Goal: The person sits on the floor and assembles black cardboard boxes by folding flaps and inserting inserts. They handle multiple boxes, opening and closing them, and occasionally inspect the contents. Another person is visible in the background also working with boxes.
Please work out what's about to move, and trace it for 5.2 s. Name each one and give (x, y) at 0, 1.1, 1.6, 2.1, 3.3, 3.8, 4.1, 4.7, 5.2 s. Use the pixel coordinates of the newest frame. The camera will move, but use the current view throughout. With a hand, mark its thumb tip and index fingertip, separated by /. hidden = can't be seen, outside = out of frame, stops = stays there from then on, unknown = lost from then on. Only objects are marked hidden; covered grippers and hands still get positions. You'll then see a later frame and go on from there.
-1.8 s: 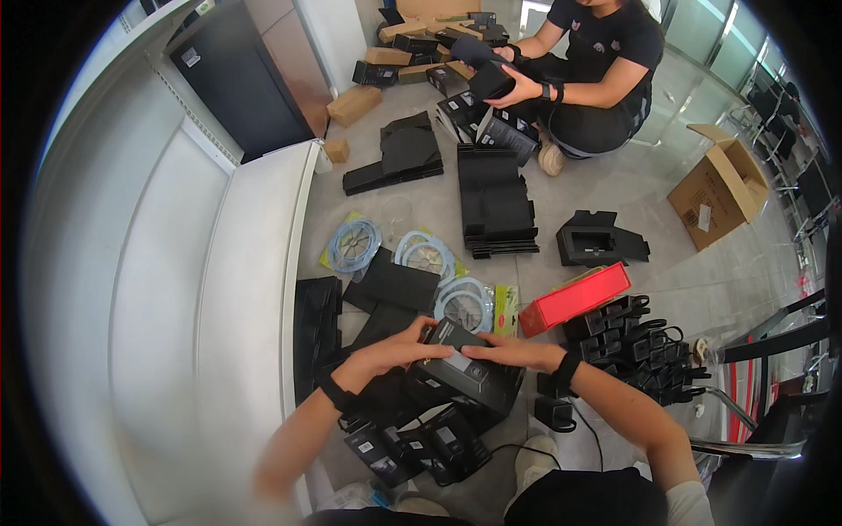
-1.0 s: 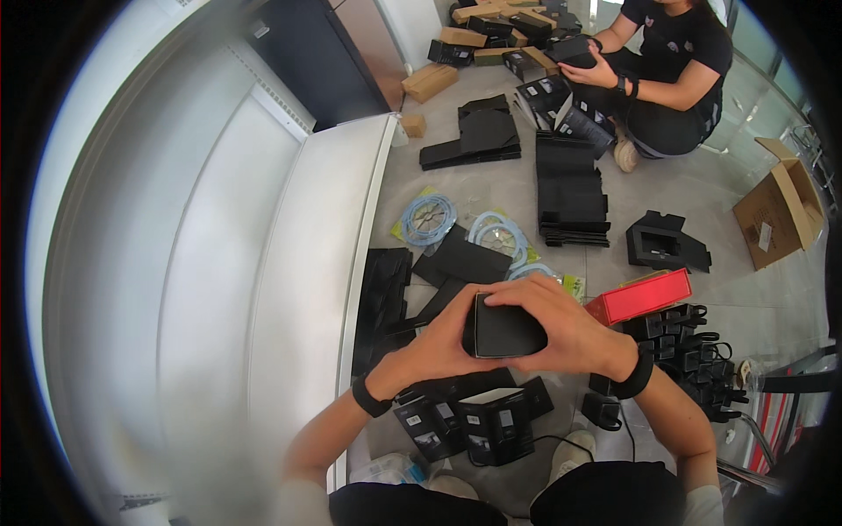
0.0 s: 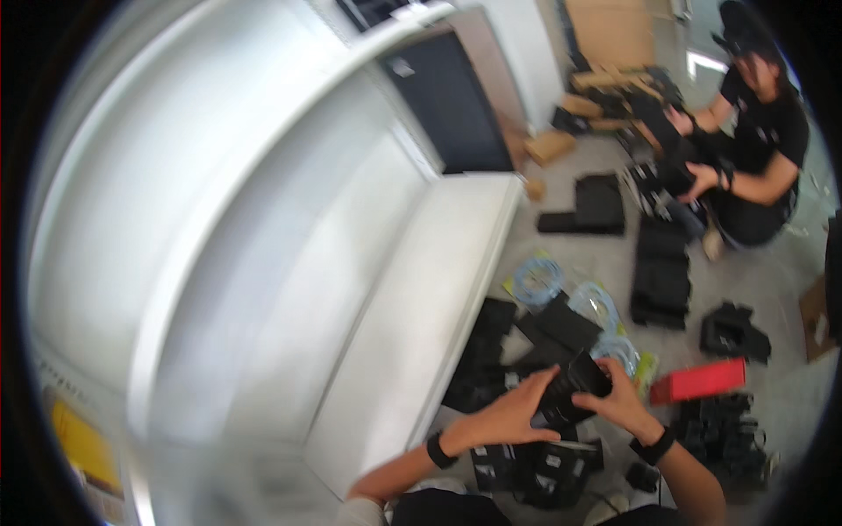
black printed product box: (574, 391) (520, 358) (547, 366) (569, 369) (576, 384) stops
left hand: (552, 438)/(550, 366) (537, 418)/(537, 374) (549, 420)/(551, 381) (574, 430)/(573, 384) (576, 427)/(566, 381) (575, 425)/(564, 383) unknown
right hand: (572, 404)/(585, 366) (552, 391)/(557, 316) (569, 396)/(582, 332) (606, 395)/(618, 328) (588, 393)/(603, 353) (587, 391)/(601, 354) (586, 390)/(600, 356) stops

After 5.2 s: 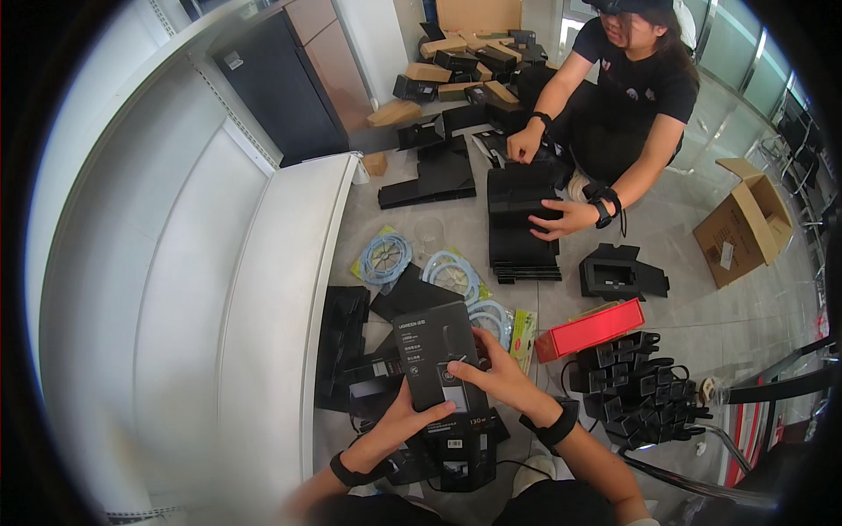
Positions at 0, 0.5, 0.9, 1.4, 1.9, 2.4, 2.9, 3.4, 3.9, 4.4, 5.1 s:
black printed product box: (441, 363) (449, 347) (451, 368) (434, 367) (438, 372) (438, 360) (426, 382) (428, 382) (421, 382) (422, 385) (334, 391)
left hand: (453, 404)/(434, 365) (450, 373)/(424, 326) (392, 351)/(362, 258) (400, 398)/(382, 362) (337, 372)/(304, 365) (413, 381)/(430, 388) (483, 468)/(512, 454) (488, 490)/(491, 469) (463, 511)/(499, 474) (394, 394)/(379, 350) (329, 408)/(325, 389)
right hand: (450, 367)/(466, 330) (457, 345)/(477, 311) (458, 369)/(482, 331) (444, 379)/(469, 333) (446, 382)/(468, 335) (440, 388)/(461, 340) (437, 391)/(457, 344) (433, 391)/(453, 346) (431, 390)/(452, 347) (433, 395)/(453, 350) (466, 332)/(467, 324)

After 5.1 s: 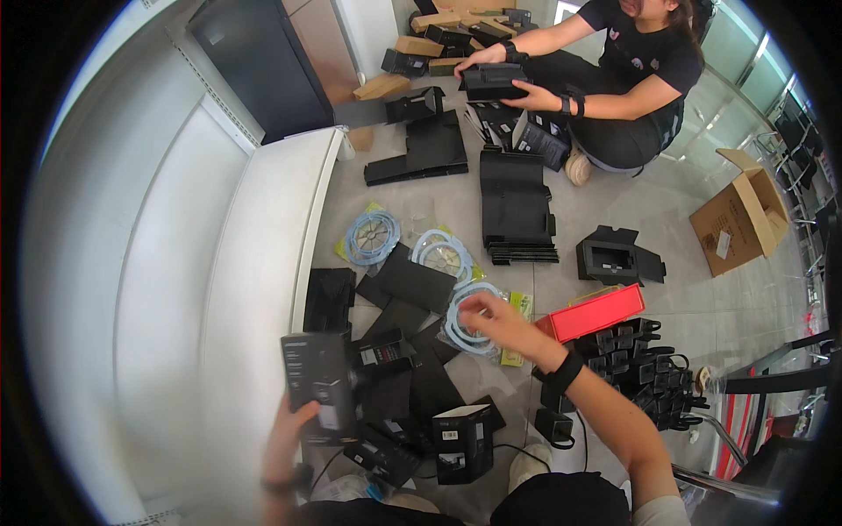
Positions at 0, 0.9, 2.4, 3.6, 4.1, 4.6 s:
black printed product box: (320, 384) (388, 418) (416, 433) (401, 436) (339, 448) (373, 441)
flat black cardboard insert sheet: hidden (516, 202) (515, 211) (495, 255) (437, 383) (451, 366)
left hand: (315, 403)/(310, 382) (376, 415)/(379, 407) (415, 433)/(396, 419) (388, 449)/(379, 421) (312, 477)/(324, 431) (357, 445)/(359, 402)
right hand: (461, 318)/(461, 309) (511, 261)/(519, 250) (493, 243)/(499, 242) (585, 241)/(579, 245) (496, 335)/(498, 316) (494, 317)/(483, 310)

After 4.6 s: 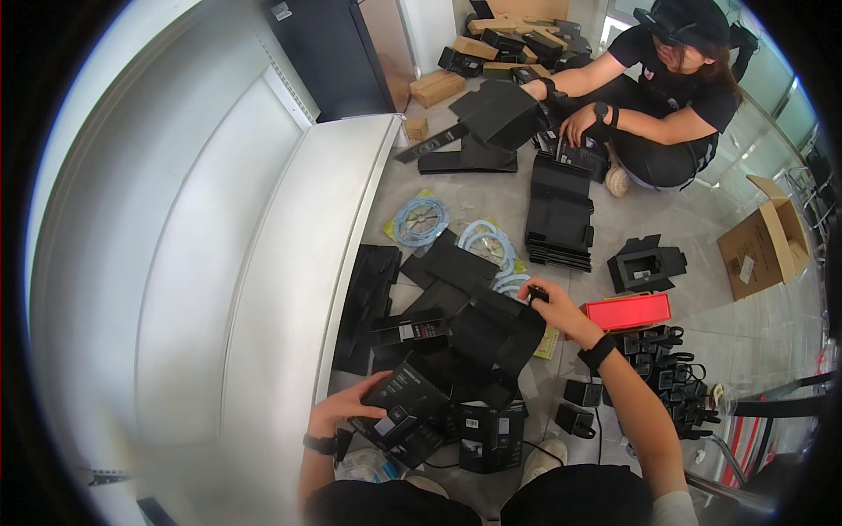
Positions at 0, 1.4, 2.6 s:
flat black cardboard insert sheet: (495, 342) (520, 316) (520, 316)
black inner box with long flap: hidden (468, 226) (428, 408)
left hand: (387, 415)/(393, 374) (396, 399)/(374, 364) (428, 423)/(410, 363)
right hand: (536, 304)/(527, 296) (514, 223)/(517, 204) (505, 431)/(510, 343)

